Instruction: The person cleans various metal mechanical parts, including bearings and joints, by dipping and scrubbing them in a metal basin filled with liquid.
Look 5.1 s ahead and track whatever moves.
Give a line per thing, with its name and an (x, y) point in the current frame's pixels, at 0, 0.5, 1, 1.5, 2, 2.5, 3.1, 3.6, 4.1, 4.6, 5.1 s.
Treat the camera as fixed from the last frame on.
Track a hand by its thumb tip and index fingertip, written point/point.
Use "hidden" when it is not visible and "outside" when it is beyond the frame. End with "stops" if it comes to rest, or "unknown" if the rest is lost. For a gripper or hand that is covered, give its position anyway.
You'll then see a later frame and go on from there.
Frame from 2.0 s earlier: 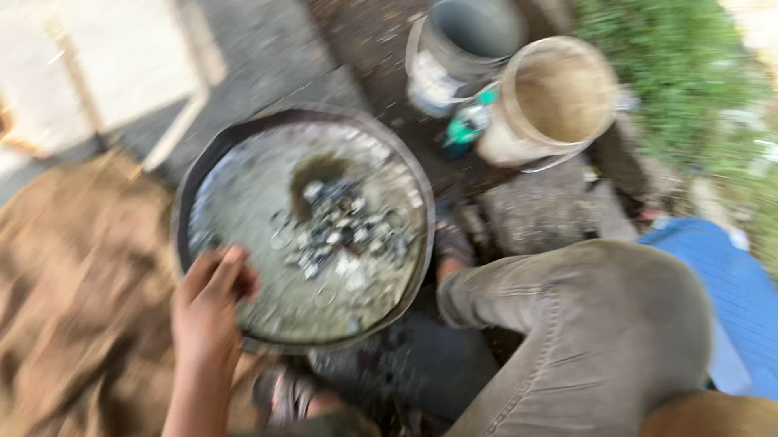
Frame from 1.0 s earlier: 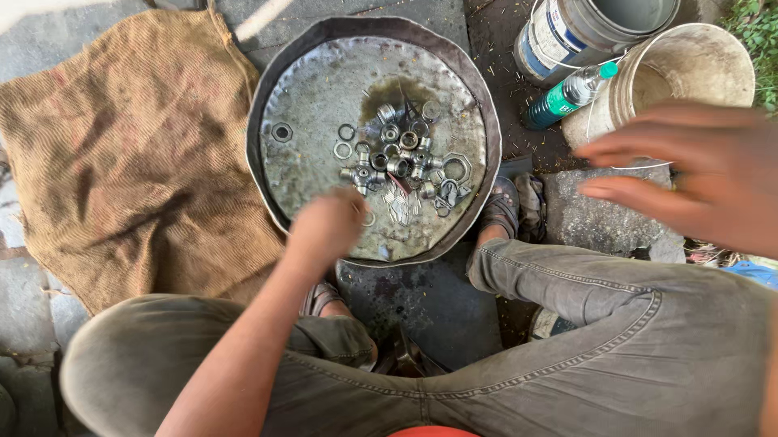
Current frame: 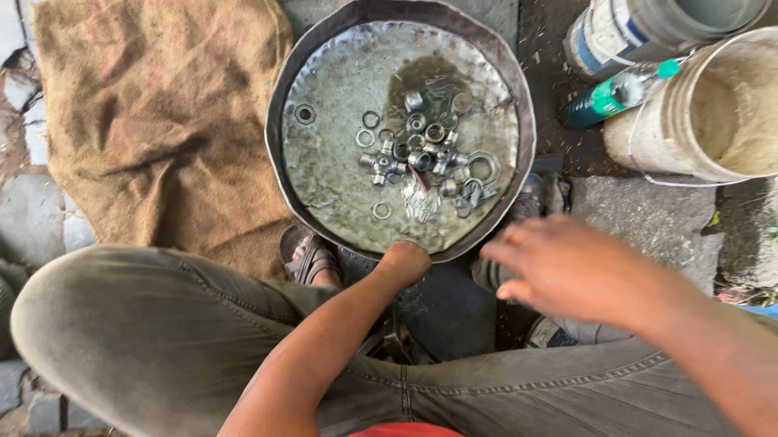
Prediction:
cylindrical steel bearing sleeve: (422, 160) (422, 160) (422, 160) (422, 160) (402, 146) (366, 89) (355, 95) (358, 104) (360, 107) (363, 106) (363, 119)
small wet grey rag: (472, 195) (472, 195) (472, 195) (472, 195) (472, 195) (473, 196) (457, 129) (398, 119) (427, 71) (427, 91) (411, 100)
left hand: (413, 267)/(413, 266) (398, 233)/(401, 228) (353, 107)/(346, 100) (355, 111)/(347, 104) (387, 101)/(376, 117) (360, 58)/(368, 99) (343, 67)/(360, 105) (347, 79)/(364, 107) (349, 80)/(367, 109) (350, 79)/(370, 110) (358, 86)/(370, 131)
right hand: (506, 297)/(484, 250) (508, 263)/(493, 213) (497, 171)/(498, 140) (425, 177)/(423, 160) (410, 140)/(410, 128) (470, 187)/(481, 182) (462, 114)/(460, 108) (414, 125)/(398, 110) (432, 97)/(432, 69) (422, 125)/(420, 111) (441, 87)/(438, 72)

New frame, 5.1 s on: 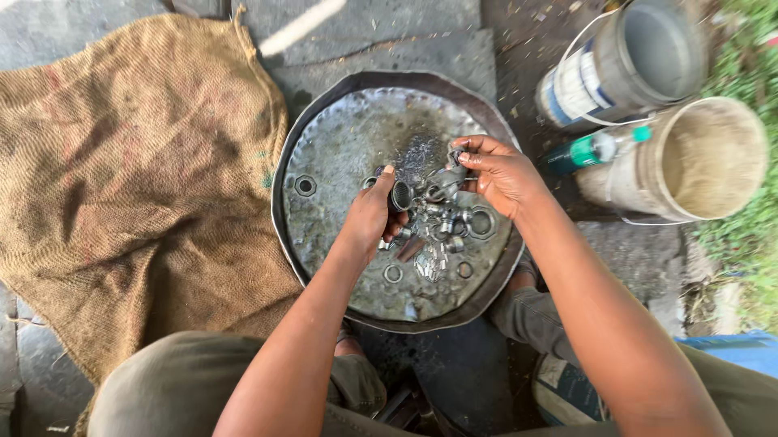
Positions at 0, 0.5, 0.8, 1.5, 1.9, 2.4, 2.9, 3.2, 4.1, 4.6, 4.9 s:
cylindrical steel bearing sleeve: (399, 197) (485, 375) (494, 352) (542, 298) (505, 280) (522, 279) (524, 277) (535, 284) (507, 280) (512, 282) (537, 276)
small wet grey rag: (447, 177) (489, 279) (483, 285) (490, 240) (471, 254) (481, 251) (484, 250) (488, 254) (478, 266) (481, 249) (489, 245)
left hand: (390, 167)/(404, 205) (455, 217)/(465, 265) (456, 240)/(465, 281) (473, 238)/(468, 235) (454, 234)/(463, 258) (458, 235)/(467, 248) (458, 233)/(464, 246) (466, 239)/(462, 248) (454, 229)/(459, 266) (462, 228)/(462, 265) (462, 235)/(466, 243)
right hand: (466, 159)/(459, 145) (475, 275)/(489, 252) (484, 293)/(484, 263) (488, 253)/(503, 248) (477, 266)/(488, 246) (482, 264)/(492, 245) (482, 259)/(494, 244) (483, 262)/(487, 241) (484, 271)/(495, 256) (482, 266)/(496, 254) (480, 254)/(485, 242)

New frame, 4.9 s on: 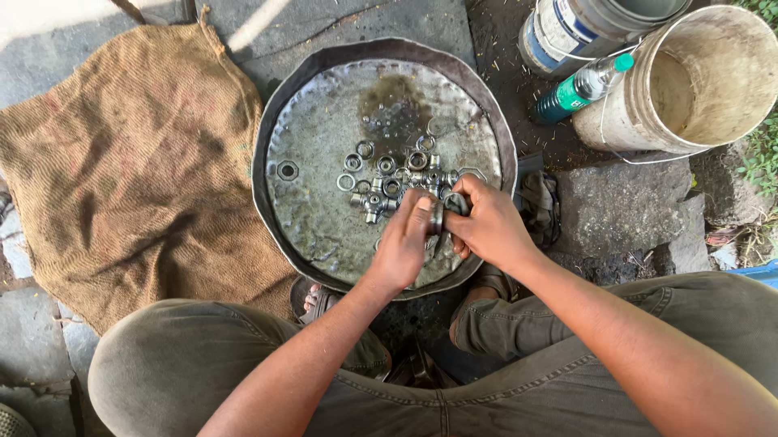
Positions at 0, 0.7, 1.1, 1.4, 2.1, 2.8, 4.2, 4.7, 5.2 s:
cylindrical steel bearing sleeve: (435, 218) (417, 215) (417, 219) (421, 224) (410, 218) (414, 225) (413, 206) (434, 230) (431, 221)
small wet grey rag: (452, 206) (434, 208) (438, 201) (439, 217) (430, 210) (432, 217) (434, 216) (439, 228) (450, 209)
left hand: (421, 198)/(432, 207) (402, 188)/(425, 208) (403, 190)/(424, 219) (411, 194)/(423, 229) (396, 189)/(415, 214) (404, 192)/(411, 226) (399, 177)/(433, 204) (424, 196)/(427, 230) (416, 193)/(429, 217)
right hand: (444, 217)/(450, 204) (434, 226)/(435, 210) (444, 211)/(446, 202) (439, 236)/(429, 217) (443, 239)/(412, 218) (436, 247)/(412, 224) (438, 224)/(434, 201) (443, 229)/(447, 214) (447, 214)/(444, 203)

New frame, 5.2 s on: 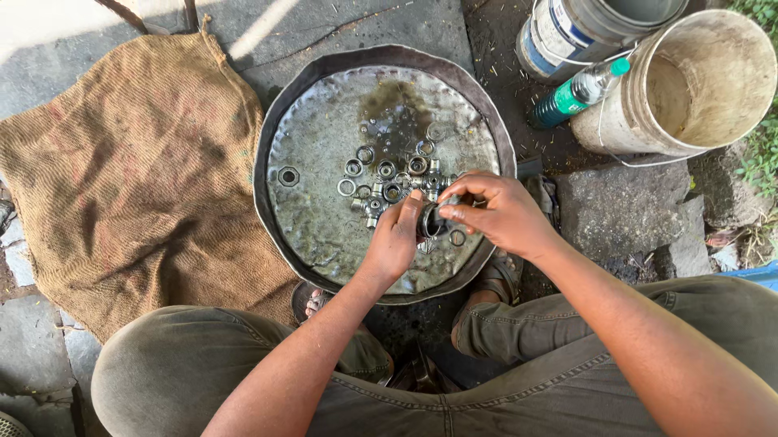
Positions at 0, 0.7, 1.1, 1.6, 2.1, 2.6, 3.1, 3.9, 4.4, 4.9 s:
cylindrical steel bearing sleeve: (430, 221) (432, 231) (429, 238) (434, 234) (434, 216) (438, 236) stops
small wet grey rag: (449, 209) (443, 239) (442, 243) (449, 239) (451, 211) (445, 232) (452, 233) (453, 226) (450, 224) (454, 233)
left hand: (415, 193)/(428, 218) (424, 201)/(421, 219) (419, 202)/(428, 220) (425, 207)/(429, 215) (419, 197)/(423, 194) (427, 206)/(435, 219) (429, 208)/(431, 211) (427, 208)/(428, 201) (423, 209)/(437, 212) (427, 208)/(442, 211)
right hand: (446, 213)/(443, 202) (438, 226)/(437, 220) (436, 232)/(440, 224) (441, 220)/(446, 214) (459, 206)/(457, 194) (441, 233)/(441, 222) (442, 235)/(448, 222) (444, 228)/(450, 215) (442, 230)/(449, 216) (443, 232)/(448, 222)

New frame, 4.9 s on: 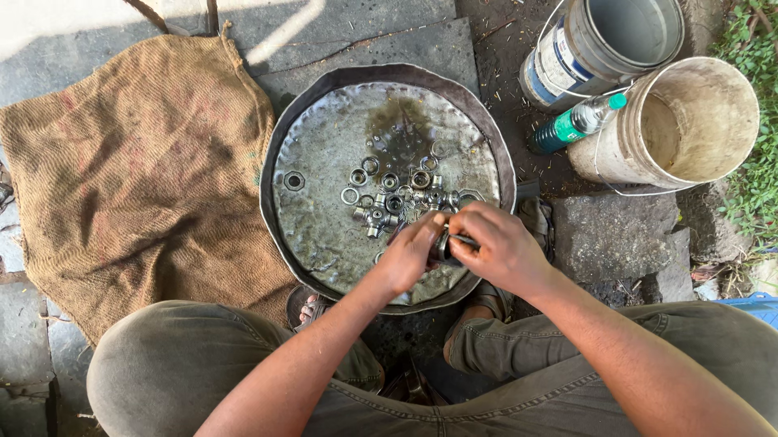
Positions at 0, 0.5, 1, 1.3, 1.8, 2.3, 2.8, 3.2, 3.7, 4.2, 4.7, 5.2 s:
small wet grey rag: (462, 240) (460, 242) (461, 241) (458, 232) (465, 232) (459, 231) (458, 232) (456, 222) (452, 247) (446, 257) (448, 248) (449, 242)
left hand: (436, 215)/(448, 220) (437, 216)/(456, 216) (436, 213)/(451, 232) (438, 212)/(455, 211) (437, 222)/(450, 204) (433, 217)/(455, 215) (437, 218)/(452, 203) (426, 206)/(445, 195) (438, 209)/(444, 200) (445, 214)/(439, 208) (426, 201)/(442, 221) (429, 216)/(445, 215)
right hand: (451, 239)/(457, 229) (449, 240)/(453, 229) (451, 238)/(455, 228) (450, 236)/(454, 222) (453, 234)/(459, 221) (452, 235)/(457, 223) (454, 236)/(457, 225) (475, 216)/(465, 209) (454, 242)/(453, 233) (451, 240)/(446, 229) (443, 254)/(440, 234) (447, 241)/(447, 226)

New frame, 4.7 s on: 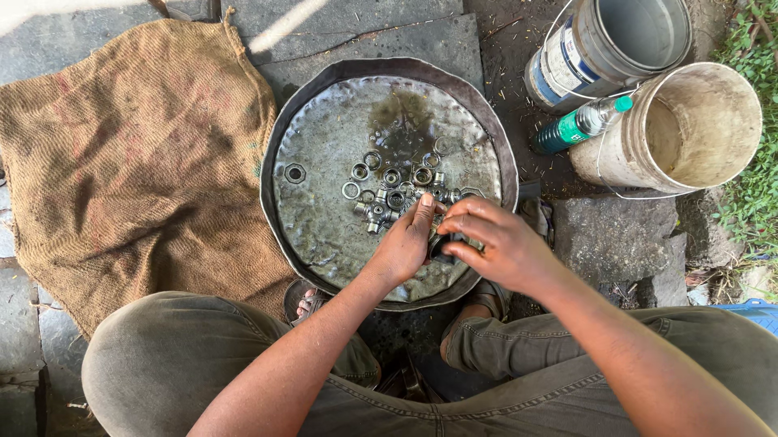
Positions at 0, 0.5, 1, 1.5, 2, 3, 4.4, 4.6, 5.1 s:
cylindrical steel bearing sleeve: (438, 246) (439, 245) (442, 243) (442, 243) (442, 245) (419, 229) (420, 225) (413, 225) (422, 224)
small wet grey rag: (451, 245) (452, 239) (454, 238) (456, 236) (458, 236) (431, 214) (442, 219) (435, 218) (434, 236)
left hand: (429, 197)/(444, 218) (432, 212)/(447, 212) (434, 215)/(445, 211) (436, 214)/(448, 204) (438, 210)/(453, 206) (416, 199)/(432, 217) stops
right hand: (446, 251)/(444, 231) (449, 238)/(449, 223) (453, 236)/(452, 220) (453, 237)/(454, 222) (453, 238)/(453, 222) (444, 251)/(433, 235) (452, 253)/(433, 225) (445, 260)/(430, 228) (443, 246)/(440, 218)

